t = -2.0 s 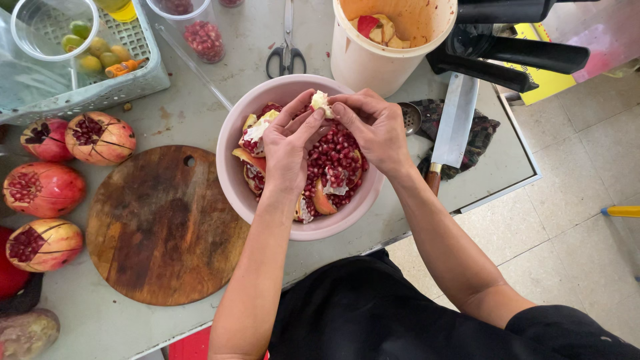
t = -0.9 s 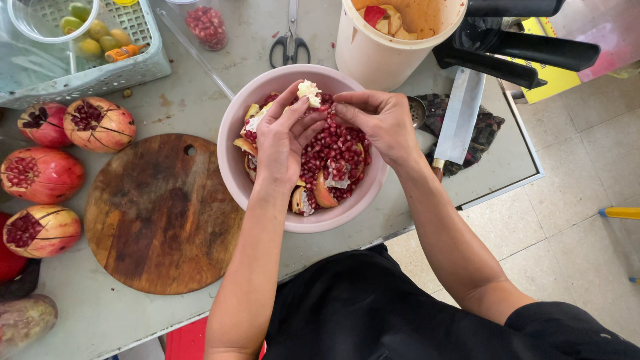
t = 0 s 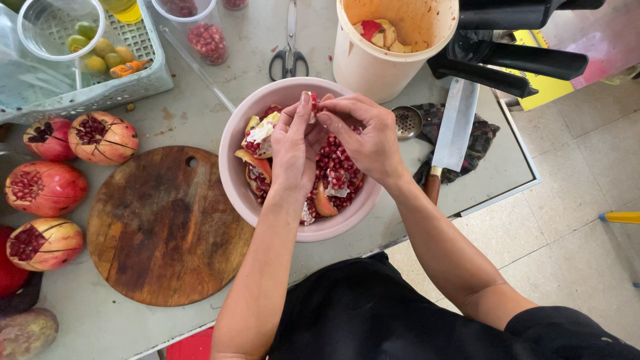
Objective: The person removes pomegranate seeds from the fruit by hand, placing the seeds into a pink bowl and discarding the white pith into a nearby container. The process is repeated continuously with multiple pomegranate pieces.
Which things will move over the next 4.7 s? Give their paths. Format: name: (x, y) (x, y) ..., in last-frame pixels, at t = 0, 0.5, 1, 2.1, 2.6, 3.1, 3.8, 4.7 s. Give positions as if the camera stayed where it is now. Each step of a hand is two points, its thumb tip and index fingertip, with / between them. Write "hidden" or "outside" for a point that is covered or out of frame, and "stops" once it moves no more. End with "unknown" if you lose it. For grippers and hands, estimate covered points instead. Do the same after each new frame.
small pomegranate piece with pale pith: (311, 106) (321, 120) (322, 106) (324, 117) (325, 121) (329, 118) (323, 123) hidden
left hand: (303, 98)/(309, 100) (311, 106)/(317, 106) (324, 118)/(318, 98) (312, 118)/(313, 104) (316, 121)/(317, 105) (325, 126)/(320, 103) (319, 127)/(317, 107) (311, 119)/(313, 109)
right hand: (324, 119)/(322, 105) (334, 137)/(325, 103) (338, 111)/(334, 99) (340, 112)/(327, 110) (338, 116)/(328, 116) (340, 106)/(329, 117) (332, 118)/(322, 114) (379, 32)/(397, 10)

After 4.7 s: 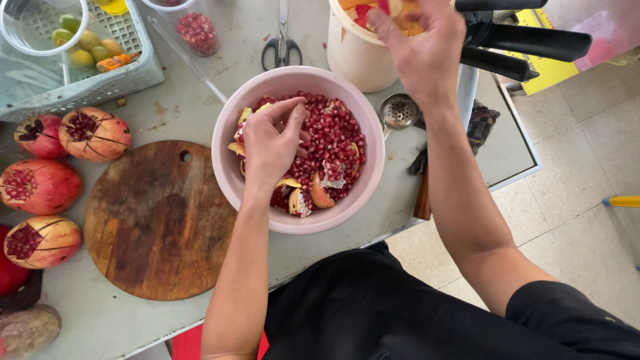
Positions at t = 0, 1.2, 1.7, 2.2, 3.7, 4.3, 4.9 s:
pomegranate piece with white membrane: (333, 174) (333, 174) (333, 174) (333, 174) (315, 167) (310, 119) (306, 115)
left hand: (303, 108)/(305, 98) (311, 101)/(316, 89) (304, 119)/(305, 109) (314, 163)/(311, 157) (311, 150)/(305, 136) (301, 126)/(306, 110) (305, 124)/(303, 108)
right hand: (370, 13)/outside (331, 92)/(325, 92) (344, 74)/(339, 61) (341, 140)/(333, 134) (317, 166)/(317, 149) (324, 120)/(321, 111) (319, 118)/(316, 107)

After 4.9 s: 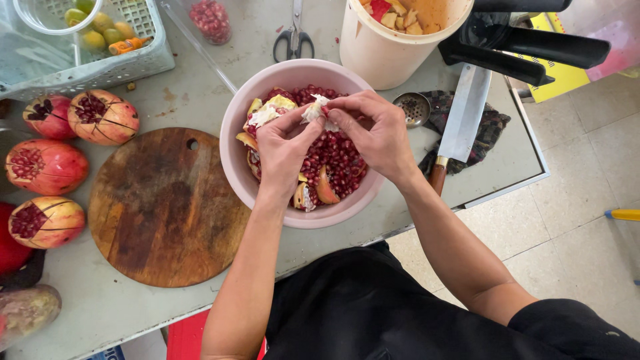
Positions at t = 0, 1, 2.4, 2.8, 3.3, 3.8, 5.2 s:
pomegranate piece with white membrane: (319, 111) (306, 110) (319, 109) (322, 111) (319, 107) (322, 109) (325, 101)
left hand: (319, 119)/(318, 103) (294, 109)/(303, 98) (312, 106)/(323, 99) (320, 107)/(329, 103) (318, 102)/(318, 92) stops
right hand: (335, 114)/(332, 103) (339, 118)/(328, 103) (378, 41)/(376, 26) (340, 106)/(333, 102) (341, 116)/(327, 97) (339, 113)/(334, 105) (348, 107)/(338, 92)

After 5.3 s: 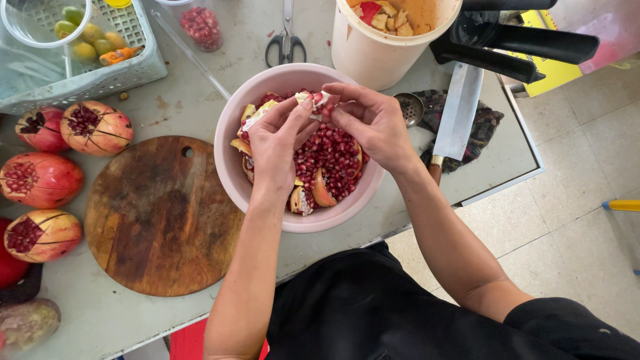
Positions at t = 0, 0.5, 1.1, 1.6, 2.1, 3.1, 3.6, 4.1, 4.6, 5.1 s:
pomegranate piece with white membrane: (313, 102) (310, 97) (312, 97) (310, 96) (313, 93) (315, 90) stops
left hand: (304, 106)/(308, 95) (320, 116)/(309, 90) (313, 111)/(309, 92) (304, 108)/(304, 95) (323, 116)/(309, 91) (300, 97)/(308, 89) (309, 101)/(309, 88) (310, 105)/(308, 85) (319, 107)/(314, 85) (316, 105)/(311, 81)
right hand: (333, 113)/(326, 90) (330, 121)/(328, 105) (326, 119)/(326, 107) (337, 104)/(334, 101) (339, 105)/(333, 98) (347, 64)/(342, 52) (330, 104)/(328, 89) (327, 104)/(328, 87) (332, 102)/(330, 86) (334, 107)/(330, 84)

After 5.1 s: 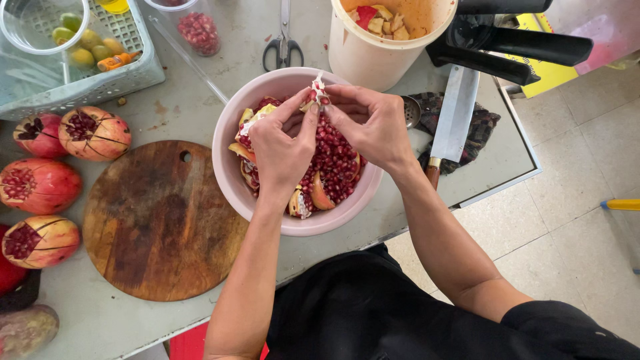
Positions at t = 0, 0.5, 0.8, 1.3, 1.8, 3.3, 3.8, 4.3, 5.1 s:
pomegranate piece with white membrane: (317, 93) (312, 94) (310, 100) (312, 101) (312, 104) (298, 93) (306, 92) (308, 93) (314, 101)
left hand: (315, 108)/(310, 84) (300, 102)/(304, 88) (303, 105)/(307, 95) (309, 115)/(310, 100) (311, 115)/(309, 101) (288, 104)/(287, 87) (295, 103)/(293, 88) (308, 111)/(304, 93) (315, 118)/(312, 98)
right hand: (333, 110)/(328, 87) (334, 101)/(332, 89) (318, 117)/(317, 96) (323, 118)/(321, 102) (328, 117)/(323, 102) (326, 122)/(320, 118) (336, 115)/(329, 109) (381, 13)/outside (335, 107)/(332, 94)

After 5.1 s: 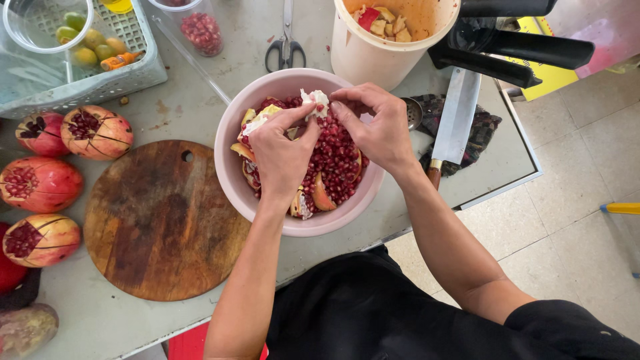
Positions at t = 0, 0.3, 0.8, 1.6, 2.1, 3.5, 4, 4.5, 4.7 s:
pomegranate piece with white membrane: (315, 103) (314, 103) (331, 104) (369, 102) (329, 98) (316, 100) (318, 103) (315, 107) (312, 109)
left hand: (316, 120)/(313, 100) (311, 118)/(309, 99) (312, 108)/(319, 100) (381, 17)/outside (320, 92)/(325, 85) (315, 113)/(312, 92) (316, 115)/(314, 99) (312, 112)/(309, 99) (304, 108)/(302, 96)
right hand: (335, 109)/(333, 97) (340, 105)/(333, 95) (346, 98)/(340, 94) (394, 92)/(375, 85) (395, 41)/(394, 34) (329, 110)/(324, 98) (329, 113)/(328, 100) (329, 118)/(324, 101) (331, 120)/(322, 100)

